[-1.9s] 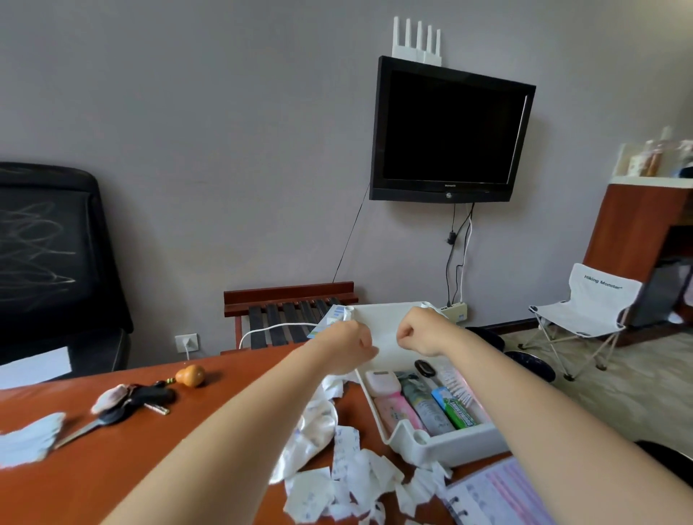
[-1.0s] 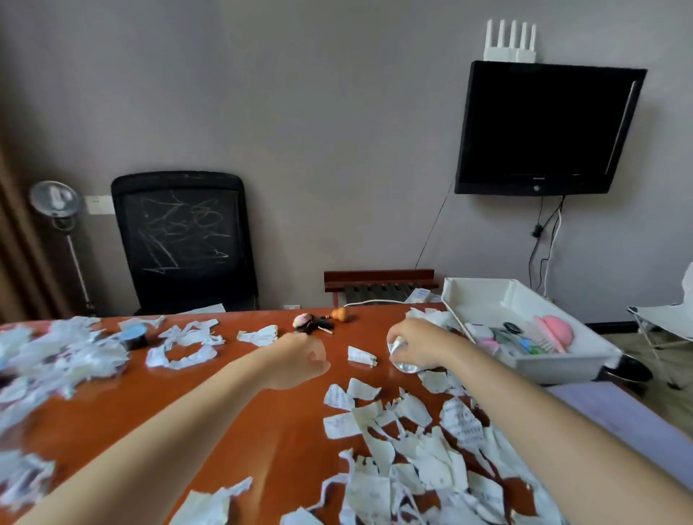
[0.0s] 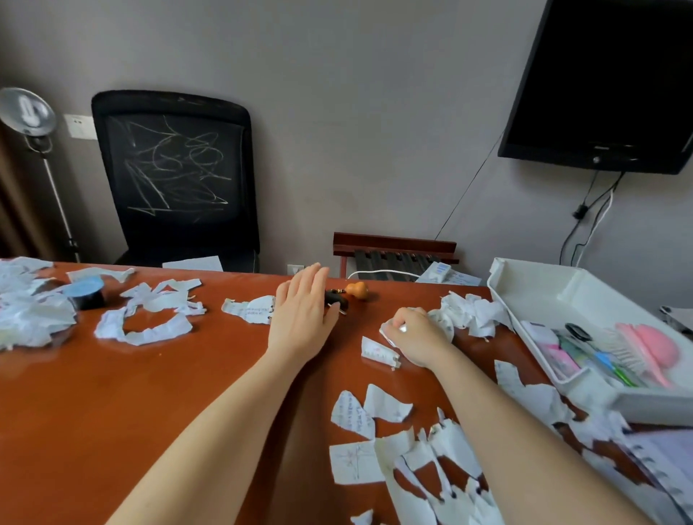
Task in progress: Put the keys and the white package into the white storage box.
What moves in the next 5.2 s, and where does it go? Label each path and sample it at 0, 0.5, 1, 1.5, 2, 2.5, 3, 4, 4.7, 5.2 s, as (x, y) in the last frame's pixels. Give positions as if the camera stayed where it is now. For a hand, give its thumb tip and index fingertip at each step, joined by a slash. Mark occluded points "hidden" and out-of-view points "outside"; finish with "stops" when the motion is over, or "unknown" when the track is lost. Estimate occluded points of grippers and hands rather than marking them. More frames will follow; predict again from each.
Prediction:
keys with gourd charm: (339, 299) (335, 305) (334, 329) (332, 335) (331, 310) (390, 270) (537, 258) (523, 295) (519, 301) (522, 303)
white satin scrunchie (package): (420, 328) (418, 326) (416, 326) (417, 326) (421, 341) (493, 286) (633, 266) (559, 293) (562, 314) (558, 312)
left hand: (336, 298)/(327, 266) (334, 295)/(321, 289) (331, 320)/(315, 314) (320, 311)/(319, 317) (314, 277)/(314, 276) (378, 194)/(374, 212) (525, 196)/(531, 208) (520, 260)/(514, 265) (508, 274)/(496, 269) (520, 269)/(523, 264)
right hand: (387, 318)/(391, 321) (384, 317)/(391, 317) (384, 320)/(389, 321) (387, 320)/(392, 315) (406, 331)/(401, 316) (478, 244)/(488, 255) (630, 225)/(648, 235) (558, 276)/(554, 276) (546, 275)/(540, 296) (548, 288)/(538, 290)

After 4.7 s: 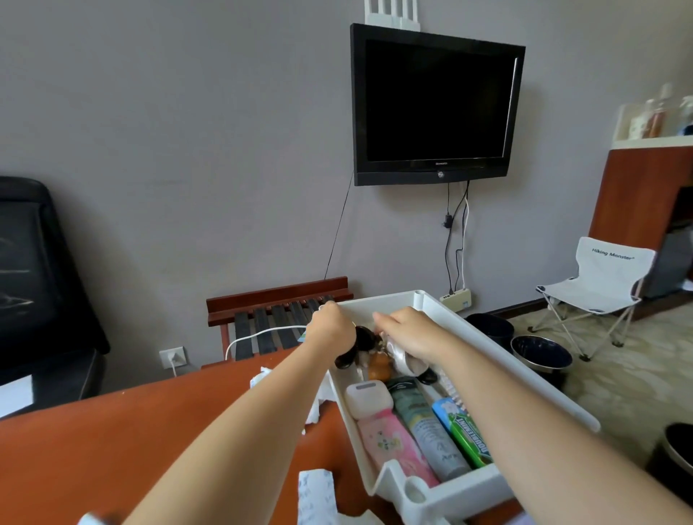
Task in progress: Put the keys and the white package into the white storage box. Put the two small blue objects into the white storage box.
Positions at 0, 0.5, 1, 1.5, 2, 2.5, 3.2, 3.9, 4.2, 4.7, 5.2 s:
keys with gourd charm: (364, 346) (360, 352) (348, 355) stops
small blue-lidded pod: outside outside outside outside outside outside outside outside hidden outside (380, 350)
left hand: (339, 320)/(332, 315) (344, 313)/(351, 303) (293, 314)/(283, 332) unknown
right hand: (374, 312)/(377, 337) (381, 326)/(374, 331) (347, 315)/(343, 326) outside unknown

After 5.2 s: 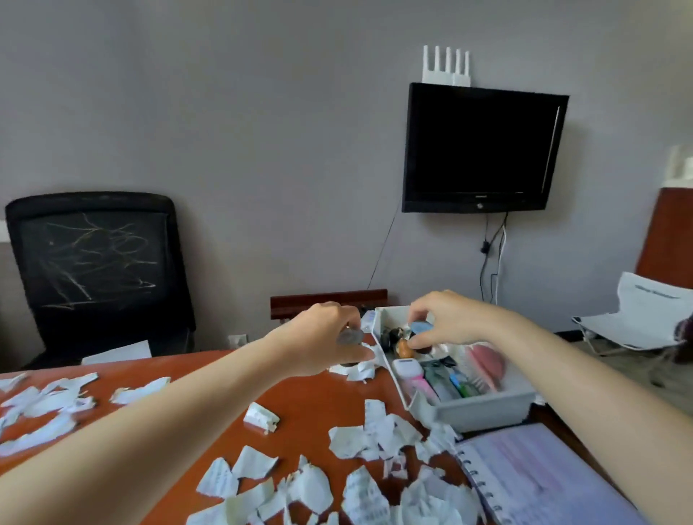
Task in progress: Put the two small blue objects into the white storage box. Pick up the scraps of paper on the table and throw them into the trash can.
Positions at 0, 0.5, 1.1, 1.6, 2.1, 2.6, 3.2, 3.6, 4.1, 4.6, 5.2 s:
small blue-lidded pod: (421, 328) (464, 314) (463, 337) (457, 344) (463, 351) (463, 351) hidden hidden hidden hidden hidden
small blue-lidded pod: (350, 338) (427, 320) (451, 333) (447, 336) hidden hidden hidden hidden hidden hidden hidden
left hand: (375, 348)/(360, 332) (436, 331)/(434, 313) (452, 343)/(451, 327) (444, 343)/(439, 336) (437, 343)/(435, 341) (429, 327)/(431, 330) (376, 391)/(372, 389) (244, 510)/(250, 492) outside outside outside
right hand: (405, 344)/(409, 329) (453, 330)/(453, 313) (453, 351)/(453, 319) (452, 355)/(455, 332) (441, 338)/(440, 329) (440, 339)/(440, 324) (406, 385)/(404, 378) (319, 472)/(315, 457) outside outside outside

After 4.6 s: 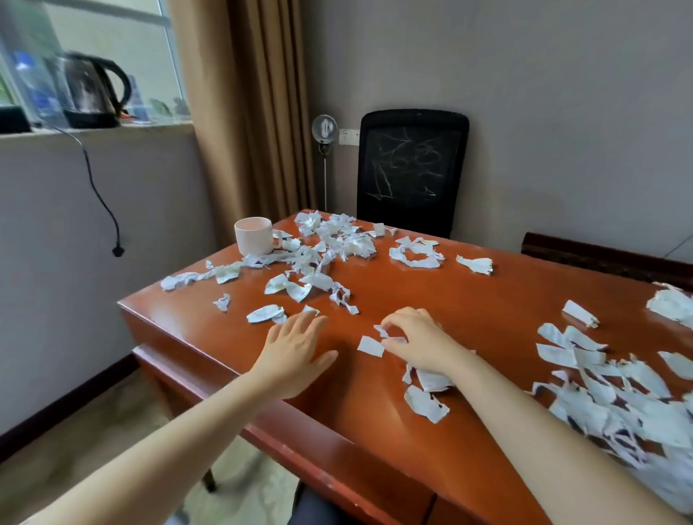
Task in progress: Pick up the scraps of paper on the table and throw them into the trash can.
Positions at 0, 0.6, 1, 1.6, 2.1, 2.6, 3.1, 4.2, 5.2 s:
bunch of white paper scraps: (201, 276) (201, 276) (201, 276) (242, 274) (263, 306) (265, 300) (263, 299) (231, 273) outside
bunch of white paper scraps: (321, 285) (321, 285) (321, 285) (309, 294) (311, 295) (314, 295) (316, 279) (314, 255) outside
left hand: (338, 346)/(330, 310) (279, 305)/(254, 272) (246, 272)/(214, 258) (260, 279)/(257, 280) (278, 300)/(261, 285) (272, 300)/(265, 299) (272, 297)/(266, 297) (245, 244)/(234, 265) outside
right hand: (381, 333)/(377, 319) (315, 304)/(334, 273) (290, 293)/(304, 270) (298, 292)/(307, 274) (298, 292)/(311, 279) (313, 289)/(317, 285) (319, 275)/(324, 278) (317, 250)/(322, 244) outside

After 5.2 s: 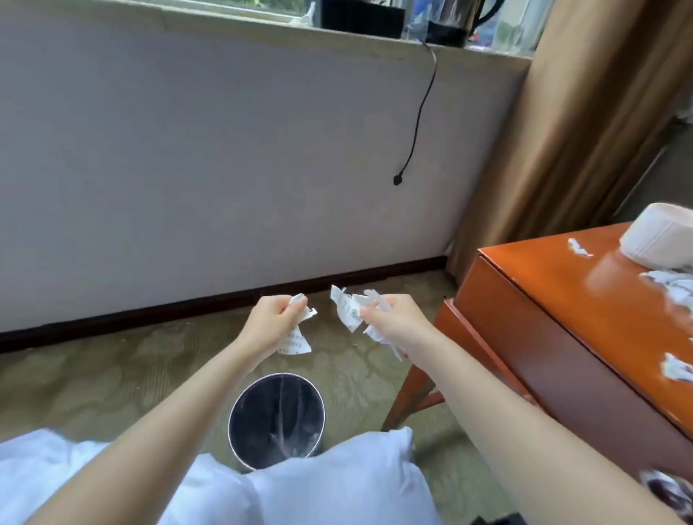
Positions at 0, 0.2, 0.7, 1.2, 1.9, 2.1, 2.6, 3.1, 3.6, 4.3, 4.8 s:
bunch of white paper scraps: (296, 328) (264, 353) (262, 406) (267, 417) (276, 446) stops
bunch of white paper scraps: (360, 312) (312, 340) (290, 398) (285, 423) (288, 437) stops
small bunch of white paper scraps: (678, 368) (678, 368) (678, 368) (678, 368) (678, 368) (678, 368) (678, 368) (678, 368) outside outside outside
left hand: (305, 295)/(289, 320) (268, 330)/(257, 351) (252, 400)/(253, 407) (260, 415)/(262, 421) (319, 366)/(318, 377) (360, 363)/(356, 374) (662, 420)/(632, 422) outside outside outside outside
right hand: (364, 312)/(356, 315) (321, 341)/(321, 350) (300, 399)/(298, 408) (285, 407)/(284, 418) (331, 379)/(330, 380) (372, 356)/(368, 350) outside/(665, 378) outside outside outside outside

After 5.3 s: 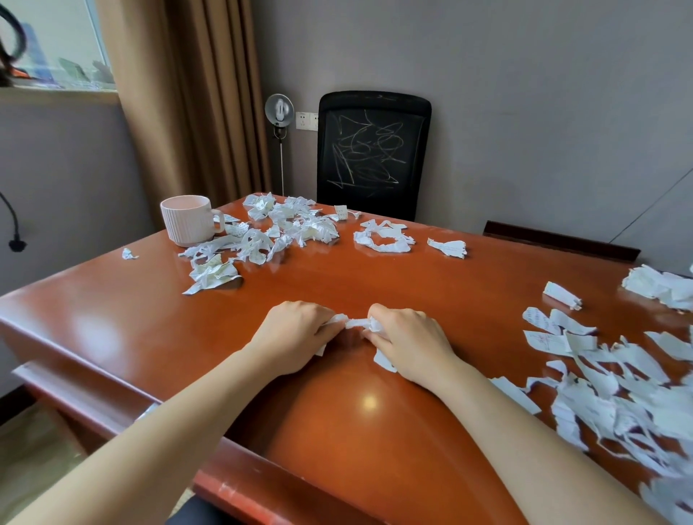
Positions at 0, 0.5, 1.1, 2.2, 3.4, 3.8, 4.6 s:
small bunch of white paper scraps: (332, 327) (304, 308) (101, 313) outside outside outside hidden
bunch of torn white paper pieces: (377, 338) (399, 311) (194, 324) outside outside outside hidden
left hand: (346, 314)/(322, 334) (308, 287)/(287, 320) (90, 284)/(57, 340) outside outside outside outside
right hand: (359, 321)/(373, 321) (384, 285)/(384, 287) (133, 334)/(152, 331) outside outside outside outside

